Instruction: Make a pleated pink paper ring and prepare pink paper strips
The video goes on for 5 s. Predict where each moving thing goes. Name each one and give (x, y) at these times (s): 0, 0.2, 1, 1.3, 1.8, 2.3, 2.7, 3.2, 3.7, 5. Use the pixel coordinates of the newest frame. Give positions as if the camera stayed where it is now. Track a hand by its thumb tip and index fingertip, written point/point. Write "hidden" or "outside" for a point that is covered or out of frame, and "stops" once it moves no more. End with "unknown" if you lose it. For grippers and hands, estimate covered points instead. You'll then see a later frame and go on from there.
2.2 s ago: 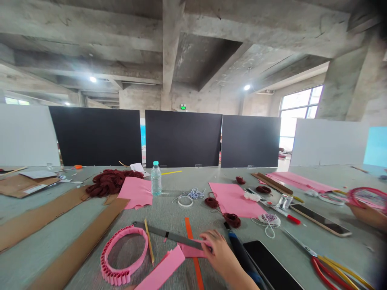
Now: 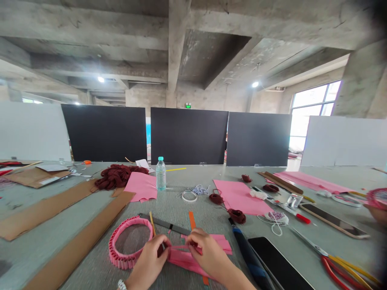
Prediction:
stack of pink paper strips: (191, 263) (191, 263) (191, 263) (191, 263) (191, 263) (191, 263) (191, 263) (191, 263) (188, 259) (186, 254)
single pink paper strip: (181, 249) (183, 250) (188, 234) (190, 235) (182, 247) (184, 239) (184, 230) (189, 241) hidden hidden
left hand: (169, 246)/(172, 250) (169, 237)/(172, 249) (179, 257)/(177, 264) (173, 244)/(175, 247) (158, 230)/(162, 223) (161, 232)/(163, 227) (164, 232)/(163, 238) (170, 244)/(172, 251) (171, 264)/(180, 249) (167, 246)/(178, 242)
right hand: (194, 244)/(187, 247) (193, 242)/(187, 245) (200, 222)/(197, 222) (194, 234)/(195, 223) (187, 249)/(189, 252) (193, 231)/(193, 235) (202, 219)/(204, 226) (209, 241)/(201, 238) (200, 281)/(191, 256) (198, 252)/(190, 244)

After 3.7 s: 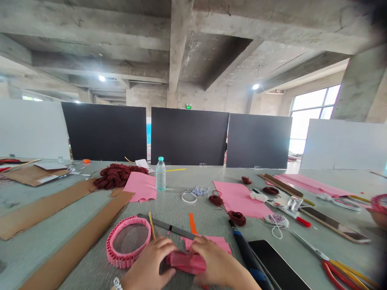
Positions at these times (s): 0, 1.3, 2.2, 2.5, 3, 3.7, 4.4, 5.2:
single pink paper strip: hidden hidden hidden hidden (182, 249) (172, 268) (170, 279) (169, 286)
left hand: (171, 267)/(180, 252) (167, 249)/(178, 245) (168, 256)/(177, 250) (170, 258)/(178, 249) (170, 253)/(178, 248) (173, 243)/(172, 249) (174, 257)/(178, 265) (175, 266)/(180, 276)
right hand: (199, 285)/(191, 259) (198, 255)/(189, 247) (193, 262)/(188, 250) (196, 259)/(189, 250) (194, 250)/(187, 247) (185, 242)/(184, 239) (183, 254)/(177, 259) (185, 265)/(179, 270)

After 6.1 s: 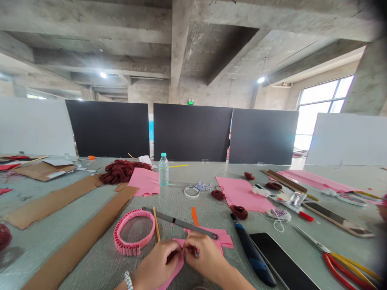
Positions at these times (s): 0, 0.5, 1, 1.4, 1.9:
single pink paper strip: (174, 271) (175, 262) (180, 255) (182, 232) (190, 268)
left hand: (179, 254)/(183, 261) (179, 240)/(179, 247) (172, 229)/(173, 237) (168, 235)/(169, 235) (191, 283)/outside
right hand: (190, 249)/(185, 255) (226, 240)/(240, 272) (224, 236)/(217, 253) (197, 235)/(198, 237) (192, 259)/(185, 252)

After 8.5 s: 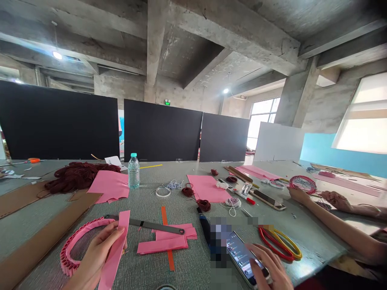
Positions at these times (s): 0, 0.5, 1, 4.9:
single pink paper strip: (116, 250) (113, 250) (113, 249) (121, 261)
thin wooden stick: (126, 244) (126, 244) (126, 244) (131, 250)
left hand: (127, 229)/(123, 229) (125, 229)/(121, 228) (122, 226)/(119, 229) (134, 247)/(139, 251)
right hand: (251, 258)/(246, 245) (146, 255)/(138, 245) (129, 260)/(128, 254) (226, 232)/(224, 230)

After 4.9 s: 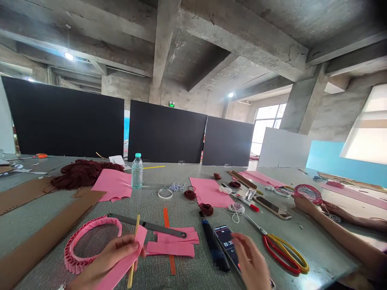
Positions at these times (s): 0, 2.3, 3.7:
single pink paper strip: (124, 261) (144, 281) (141, 239)
thin wooden stick: (134, 251) (156, 239) (157, 232)
left hand: (138, 248)/(142, 252) (145, 245)/(139, 272) (128, 226)/(128, 225)
right hand: (231, 238)/(228, 237) (148, 267)/(142, 259) (151, 246)/(155, 246)

